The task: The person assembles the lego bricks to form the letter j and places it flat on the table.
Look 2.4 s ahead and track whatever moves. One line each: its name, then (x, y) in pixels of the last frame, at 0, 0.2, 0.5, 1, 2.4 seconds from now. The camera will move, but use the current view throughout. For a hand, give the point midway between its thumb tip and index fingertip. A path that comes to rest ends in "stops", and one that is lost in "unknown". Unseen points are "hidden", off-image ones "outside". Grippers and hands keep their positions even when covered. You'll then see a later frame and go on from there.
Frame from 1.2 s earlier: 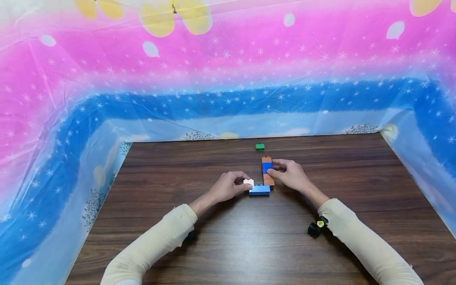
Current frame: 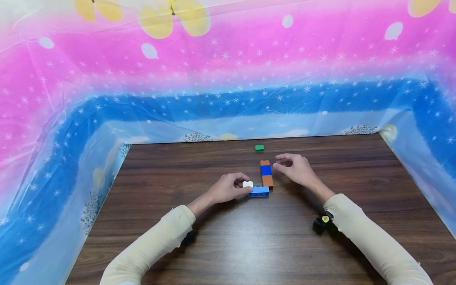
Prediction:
right hand: (268, 161) (269, 156) (266, 151) (260, 146) (258, 153)

